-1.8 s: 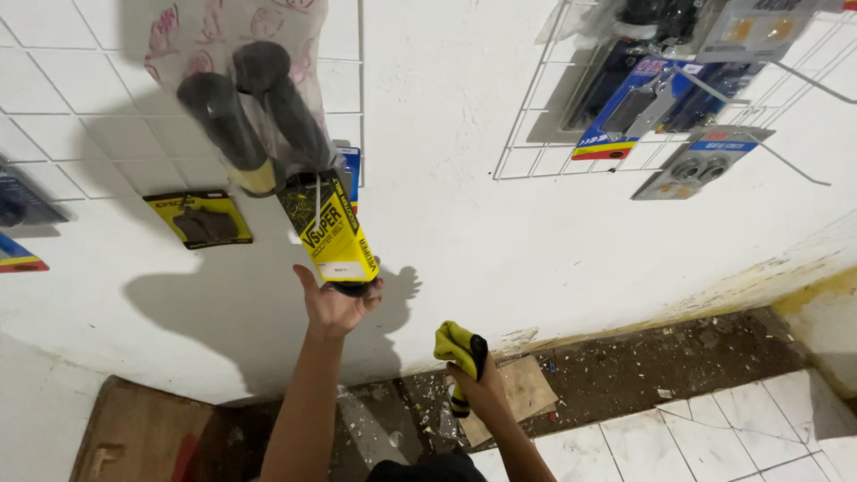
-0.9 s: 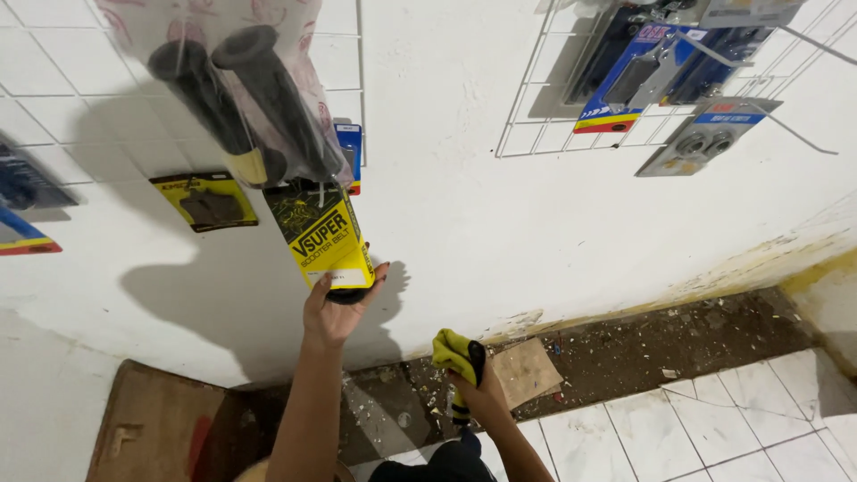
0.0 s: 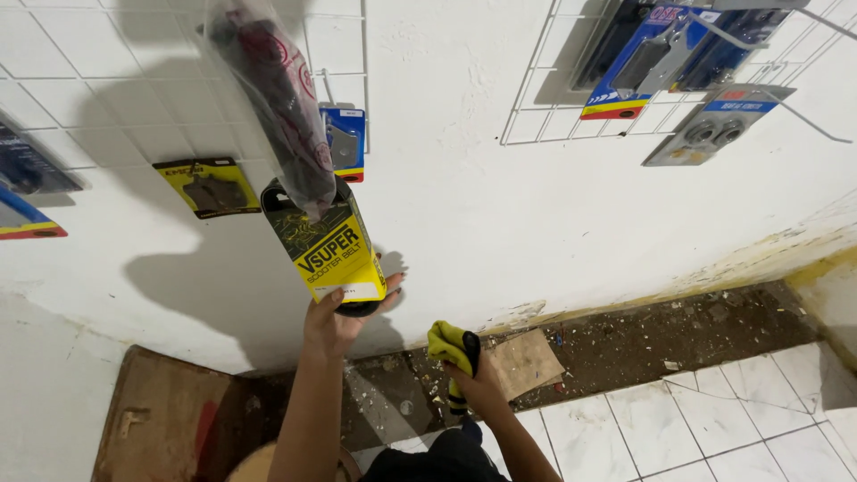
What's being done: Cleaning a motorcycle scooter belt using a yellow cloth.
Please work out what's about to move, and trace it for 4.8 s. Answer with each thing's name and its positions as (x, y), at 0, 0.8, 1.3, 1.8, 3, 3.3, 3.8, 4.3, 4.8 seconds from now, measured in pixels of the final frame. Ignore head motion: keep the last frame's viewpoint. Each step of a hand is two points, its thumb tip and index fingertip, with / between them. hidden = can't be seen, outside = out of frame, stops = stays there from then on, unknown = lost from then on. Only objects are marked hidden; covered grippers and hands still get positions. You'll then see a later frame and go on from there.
scooter belt in yellow and black sleeve: (325, 248) (391, 310) (429, 301) (440, 294) (462, 305) (469, 327) (475, 297) (465, 319) (463, 322)
yellow cloth with black trim: (453, 352) (474, 320) (422, 340) (444, 328) (480, 343) (506, 303) (478, 327) (497, 292) (501, 287)
left hand: (342, 296)/(358, 257) (341, 315)/(398, 315) (394, 334)/(428, 338) (419, 340)/(451, 339) (438, 344)/(459, 329) (452, 346)/(480, 345) (447, 335)/(476, 330) (457, 309)/(453, 329) (437, 338)/(466, 332)
right hand: (447, 369)/(455, 342) (462, 338)/(487, 301) (423, 387)/(422, 326) (459, 356)/(452, 316) (490, 370)/(486, 337) (507, 326)/(507, 311) (486, 350)/(483, 320) (499, 316)/(497, 299) (505, 309)/(504, 295)

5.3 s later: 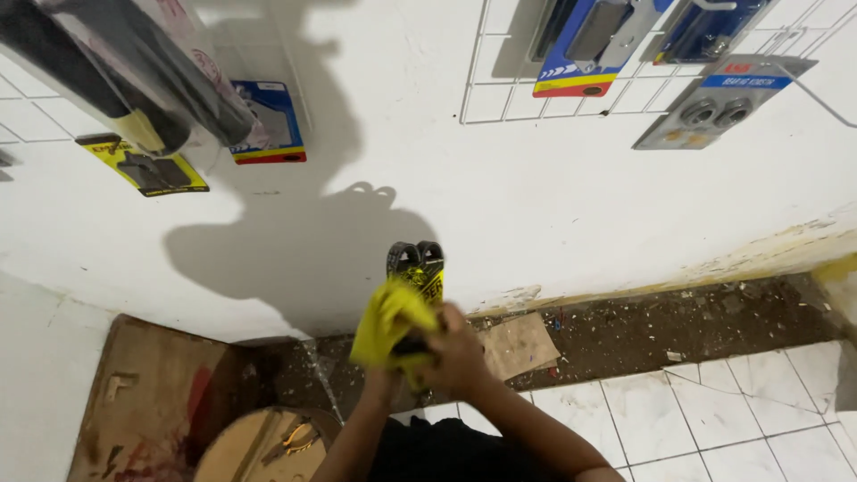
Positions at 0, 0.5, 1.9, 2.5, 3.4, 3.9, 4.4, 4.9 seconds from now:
scooter belt in yellow and black sleeve: (418, 287) (411, 300) (377, 290) (390, 287) (376, 291) (388, 282) (380, 289) (408, 281)
yellow cloth with black trim: (395, 327) (374, 343) (405, 303) (392, 334) (397, 316) (385, 323) (381, 338) (389, 310)
left hand: (389, 331)/(420, 332) (377, 331)/(407, 326) (351, 322)/(391, 315) (365, 329)/(400, 317) (352, 335)/(388, 325) (397, 353)/(391, 332) (354, 335)/(393, 325) (364, 335)/(395, 327)
right hand: (408, 359)/(412, 323) (392, 362)/(376, 330) (415, 324)/(414, 306) (404, 365)/(404, 327) (414, 350)/(406, 308) (398, 351)/(398, 321) (397, 358)/(386, 327) (397, 334)/(408, 320)

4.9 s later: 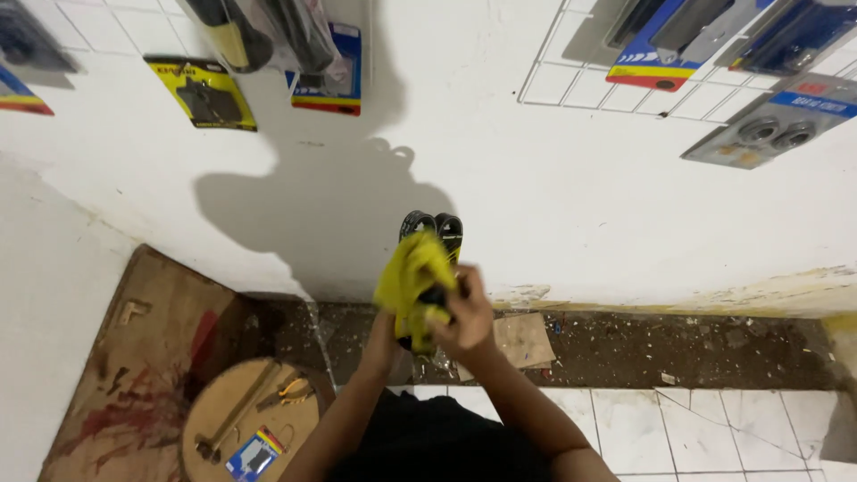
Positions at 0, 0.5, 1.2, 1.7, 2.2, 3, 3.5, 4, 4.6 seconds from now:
scooter belt in yellow and black sleeve: (434, 254) (420, 293) (425, 281) (425, 273) (411, 287) (403, 267) (401, 262) (404, 267) (424, 261)
yellow cloth with black trim: (416, 278) (452, 262) (397, 327) (417, 295) (434, 293) (421, 330) (427, 312) (427, 332) (411, 300)
left hand: (383, 301)/(415, 299) (410, 305)/(411, 299) (398, 314)/(423, 316) (389, 305)/(425, 309) (377, 299)/(409, 296) (363, 287)/(395, 286) (360, 281)/(394, 282) (361, 283)/(393, 280) (375, 294)/(406, 291)
right hand: (422, 304)/(434, 292) (450, 287)/(447, 278) (413, 339)/(414, 321) (431, 326)/(436, 307) (442, 322)/(446, 305) (435, 349)/(440, 326) (437, 335)/(446, 319) (447, 343)/(447, 326) (434, 323)/(438, 309)

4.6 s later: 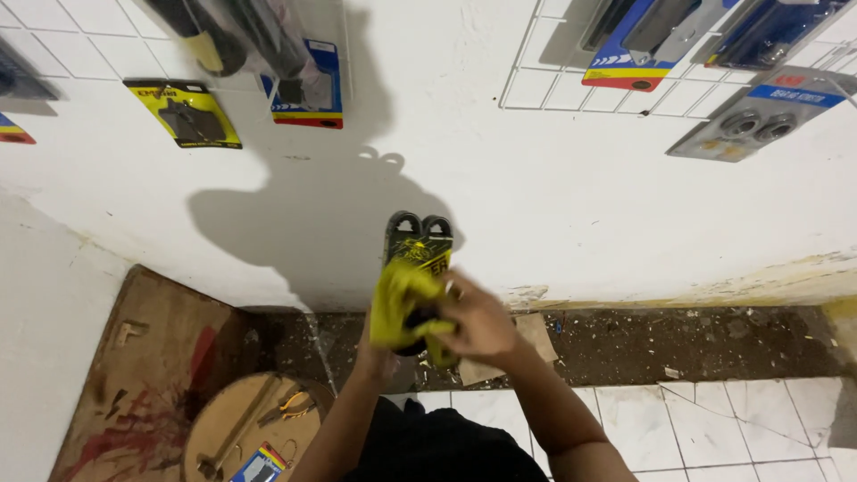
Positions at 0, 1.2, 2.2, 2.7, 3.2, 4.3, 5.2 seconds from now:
scooter belt in yellow and black sleeve: (419, 265) (428, 278) (412, 284) (416, 282) (405, 276) (435, 261) (428, 260)
yellow cloth with black trim: (406, 305) (409, 280) (439, 264) (462, 250) (440, 276) (399, 307) (394, 314)
left hand: (372, 301)/(402, 296) (401, 309)/(412, 295) (379, 295)/(406, 285) (373, 292)/(406, 289) (367, 285)/(401, 286) (394, 298)/(421, 300) (393, 287)/(425, 288)
right hand: (429, 327)/(433, 314) (422, 322)/(434, 299) (438, 296)/(447, 277) (455, 282)/(462, 270) (446, 306)/(457, 291) (414, 327)/(426, 309) (412, 331)/(424, 312)

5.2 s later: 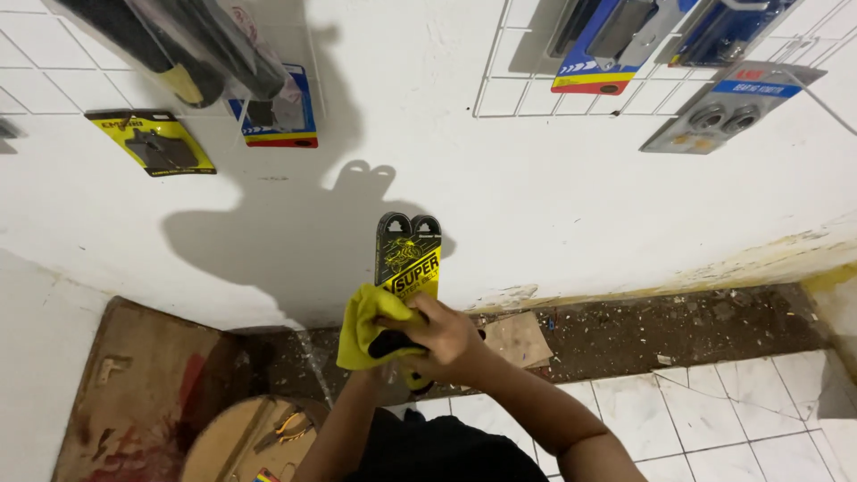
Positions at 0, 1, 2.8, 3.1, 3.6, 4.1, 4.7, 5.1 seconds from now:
scooter belt in yellow and black sleeve: (410, 272) (392, 269) (377, 260) (392, 259) (391, 260) (397, 260) (396, 265) (410, 306)
yellow cloth with black trim: (379, 329) (403, 317) (402, 322) (397, 320) (391, 319) (405, 299) (389, 321) (412, 267)
left hand: (376, 302)/(408, 300) (354, 296)/(385, 289) (345, 284)/(382, 280) (357, 289)/(392, 283) (367, 296)/(380, 281) (366, 299)/(403, 289) (379, 306)/(411, 303) (389, 312)/(406, 303)
right hand: (398, 345)/(409, 325) (419, 339)/(421, 319) (416, 346)/(423, 329) (412, 339)/(425, 330) (406, 340)/(413, 323) (412, 327)/(425, 313) (399, 343)/(405, 328) (415, 302)/(417, 289)

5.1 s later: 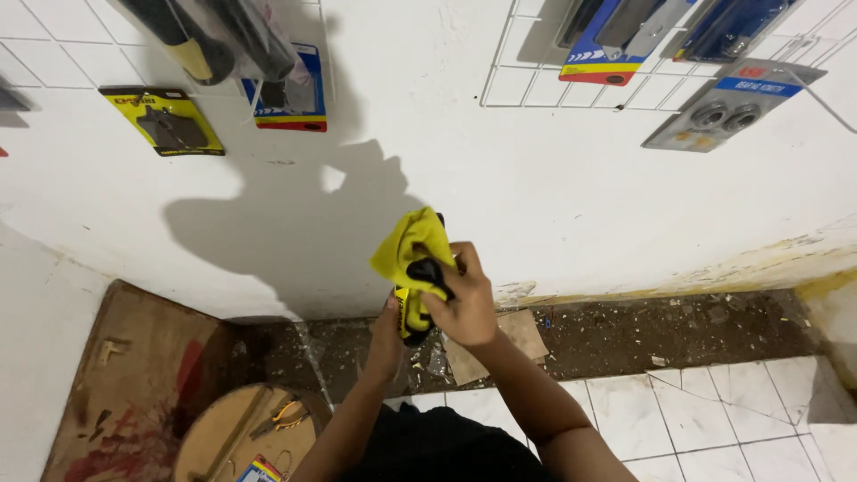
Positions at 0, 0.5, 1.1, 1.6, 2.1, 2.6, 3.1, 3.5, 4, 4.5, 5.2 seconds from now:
scooter belt in yellow and black sleeve: (412, 295) (416, 295) (403, 268) (397, 268) (393, 260) (389, 262) (388, 261) (390, 260) (386, 259) (391, 267) (403, 292)
yellow cloth with black trim: (416, 254) (415, 265) (393, 333) (430, 307) (435, 303) (435, 302) (413, 329) (415, 321) (423, 298) (423, 277) (413, 257)
left hand: (391, 299)/(408, 292) (392, 304)/(402, 291) (371, 302)/(399, 300) (363, 297)/(399, 284) (360, 294)/(395, 279) (354, 291)/(391, 279) (355, 296)/(394, 283) (358, 293)/(392, 282) (356, 291)/(388, 274) (366, 297)/(396, 288) (380, 303)/(405, 296)
right hand: (419, 289)/(421, 277) (420, 296)/(422, 283) (407, 353)/(401, 333) (437, 330)/(429, 315) (443, 330)/(435, 313) (446, 330)/(439, 316) (429, 359)/(417, 325) (430, 342)/(420, 317) (429, 324)/(424, 308) (434, 302)/(426, 289) (411, 290)/(411, 278)

